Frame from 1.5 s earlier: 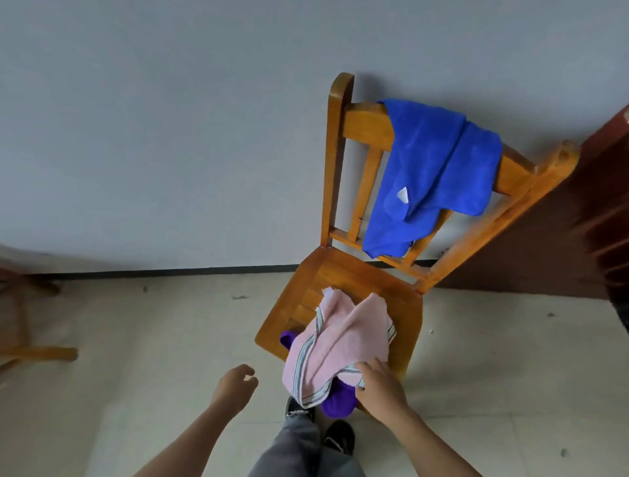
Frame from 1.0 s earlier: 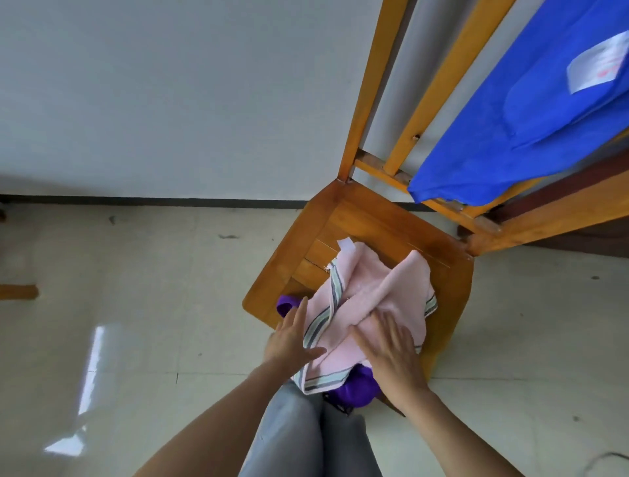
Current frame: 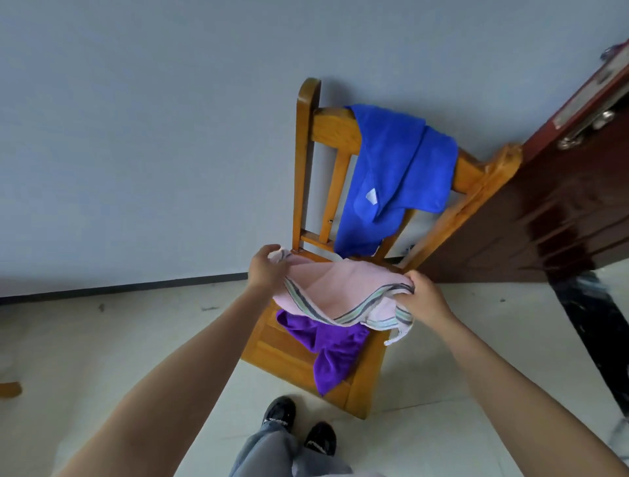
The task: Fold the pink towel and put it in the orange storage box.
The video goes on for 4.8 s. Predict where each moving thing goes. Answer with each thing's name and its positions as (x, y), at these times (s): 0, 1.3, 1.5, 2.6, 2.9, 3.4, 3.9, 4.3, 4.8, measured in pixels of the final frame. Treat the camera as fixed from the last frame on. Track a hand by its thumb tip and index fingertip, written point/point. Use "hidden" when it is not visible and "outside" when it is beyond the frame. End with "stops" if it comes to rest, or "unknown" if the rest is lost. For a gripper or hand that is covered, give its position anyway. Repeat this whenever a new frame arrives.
pink towel with striped edges: (342, 292) (324, 333) (318, 307) (321, 278) (290, 324) (299, 328) (325, 351) (321, 341) (315, 299)
left hand: (284, 254)/(280, 244) (362, 162)/(360, 181) (340, 214)/(325, 221) (254, 304)/(253, 310) (272, 297)/(273, 308) (235, 299)/(235, 300) (312, 368)/(293, 331) (275, 314)/(290, 307) (250, 288)/(250, 271)
right hand: (392, 294)/(399, 288) (446, 222)/(468, 258) (468, 178)/(462, 212) (416, 205)/(408, 216) (320, 335)/(319, 322) (306, 339)/(326, 353) (296, 334)/(301, 334) (343, 357)/(337, 357) (428, 252)/(420, 245)

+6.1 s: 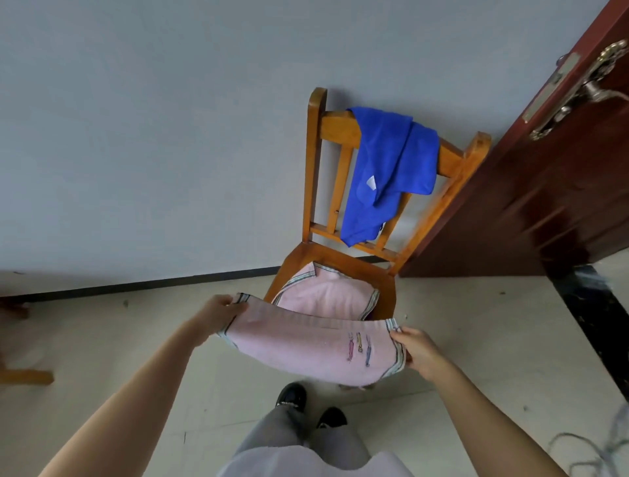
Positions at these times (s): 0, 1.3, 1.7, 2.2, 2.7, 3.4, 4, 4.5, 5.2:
pink towel with striped edges: (316, 334) (324, 295) (322, 310) (325, 311) (322, 309) (323, 301) (317, 238) (319, 203) (310, 273)
left hand: (245, 306)/(241, 317) (307, 259)/(302, 262) (307, 275)/(307, 278) (322, 279)/(325, 278) (294, 263)/(291, 266) (294, 252)/(296, 248) (255, 215)/(264, 205) (255, 167)/(261, 157) (239, 249)/(248, 240)
right hand: (391, 335)/(384, 333) (379, 278)/(376, 284) (374, 289)/(373, 293) (373, 289)/(370, 293) (371, 287)/(368, 291) (377, 279)/(373, 285) (387, 248)/(390, 256) (402, 209)/(407, 196) (386, 294)/(385, 287)

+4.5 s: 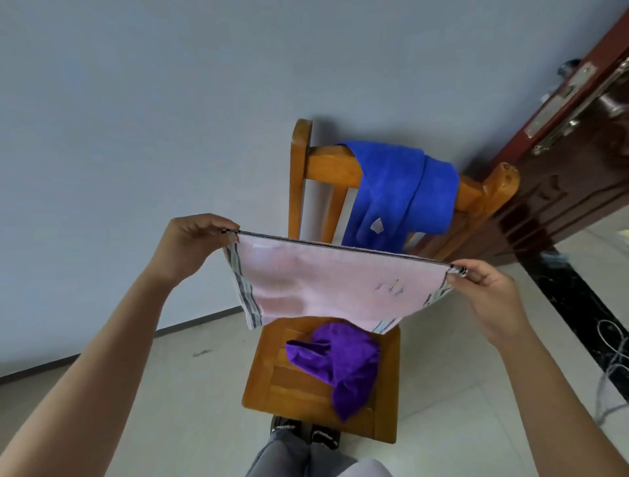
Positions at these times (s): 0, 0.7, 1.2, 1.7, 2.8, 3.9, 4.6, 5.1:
pink towel with striped edges: (332, 283) (324, 361) (313, 392) (318, 396) (331, 383) (331, 361) (333, 360) (311, 348)
left hand: (234, 239)/(244, 234) (224, 340)/(235, 331) (237, 389)/(240, 383) (258, 365)/(260, 363) (254, 365)/(262, 363) (294, 382)/(294, 355) (302, 389)/(306, 364) (311, 356)/(310, 355)
right hand: (436, 275)/(444, 262) (420, 370)/(420, 364) (383, 391)/(383, 386) (377, 374)/(380, 375) (409, 402)/(396, 393) (374, 369)/(382, 365) (389, 378)/(390, 380) (311, 367)/(321, 367)

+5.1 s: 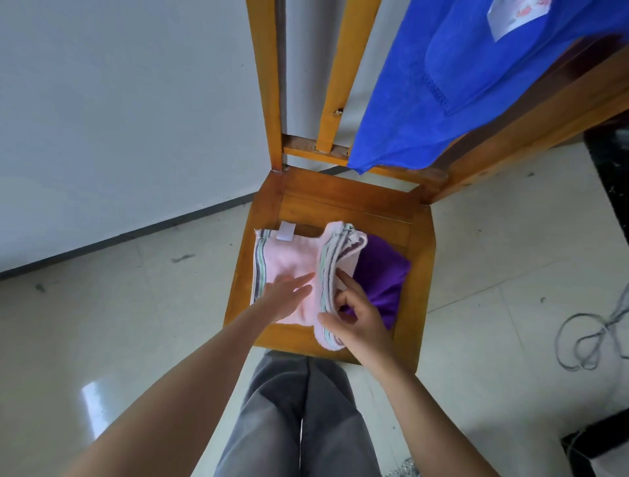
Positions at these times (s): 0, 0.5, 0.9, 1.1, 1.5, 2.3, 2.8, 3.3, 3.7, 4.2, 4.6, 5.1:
pink towel with striped edges: (310, 275) (289, 276) (294, 274) (296, 272) (294, 271) (310, 269) (271, 180) outside hidden hidden hidden hidden
left hand: (310, 281)/(309, 275) (267, 260)/(267, 244) (277, 344)/(282, 289) (266, 332)/(284, 276) (256, 333)/(275, 290) (281, 337)/(287, 291) (244, 305)/(224, 237) unknown
right hand: (309, 317)/(326, 316) (262, 310)/(262, 303) (314, 341)/(306, 307) (320, 333)/(305, 296) (316, 318)/(311, 300) (332, 328)/(323, 294) (347, 227)/(313, 217) (145, 430)/outside unknown

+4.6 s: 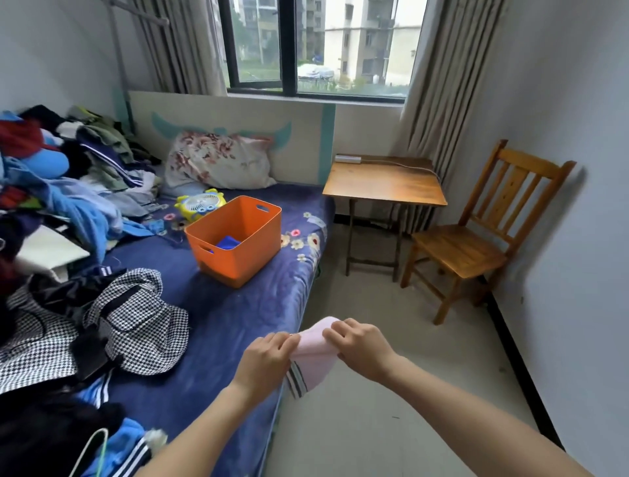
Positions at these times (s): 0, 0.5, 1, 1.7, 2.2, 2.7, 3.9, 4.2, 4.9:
pink towel with striped edges: (313, 355) (339, 290) (322, 268) (291, 220) (277, 196) (268, 203) (260, 245) (260, 250) (256, 231)
left hand: (281, 353)/(296, 337) (318, 285)/(328, 272) (303, 263)/(310, 251) (276, 215)/(280, 206) (267, 194)/(270, 181) (257, 207)/(258, 189) (261, 252)/(260, 253) (265, 257)/(260, 257) (254, 235)/(253, 241)
right hand: (348, 360)/(335, 339) (370, 296)/(358, 278) (346, 271)/(335, 251) (308, 221)/(297, 208) (296, 196)/(286, 186) (282, 195)/(274, 193) (271, 240)/(273, 244) (272, 245)/(265, 248) (267, 220)/(268, 223)

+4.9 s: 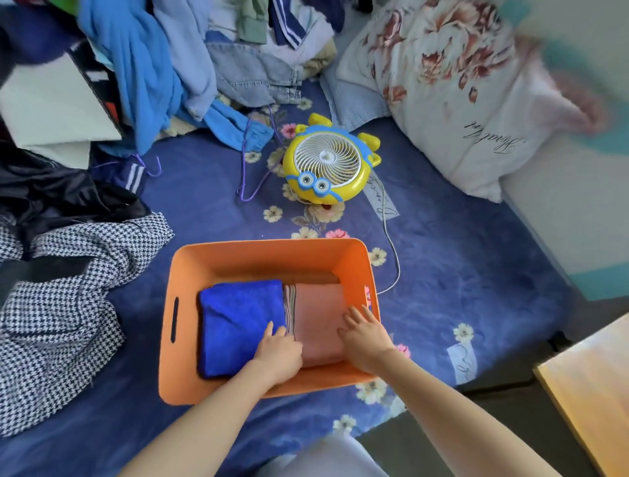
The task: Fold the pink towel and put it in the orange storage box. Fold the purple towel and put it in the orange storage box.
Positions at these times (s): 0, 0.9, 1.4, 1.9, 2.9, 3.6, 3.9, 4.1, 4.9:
left hand: (296, 346)/(293, 342) outside unknown
right hand: (346, 347)/(346, 344) outside outside unknown

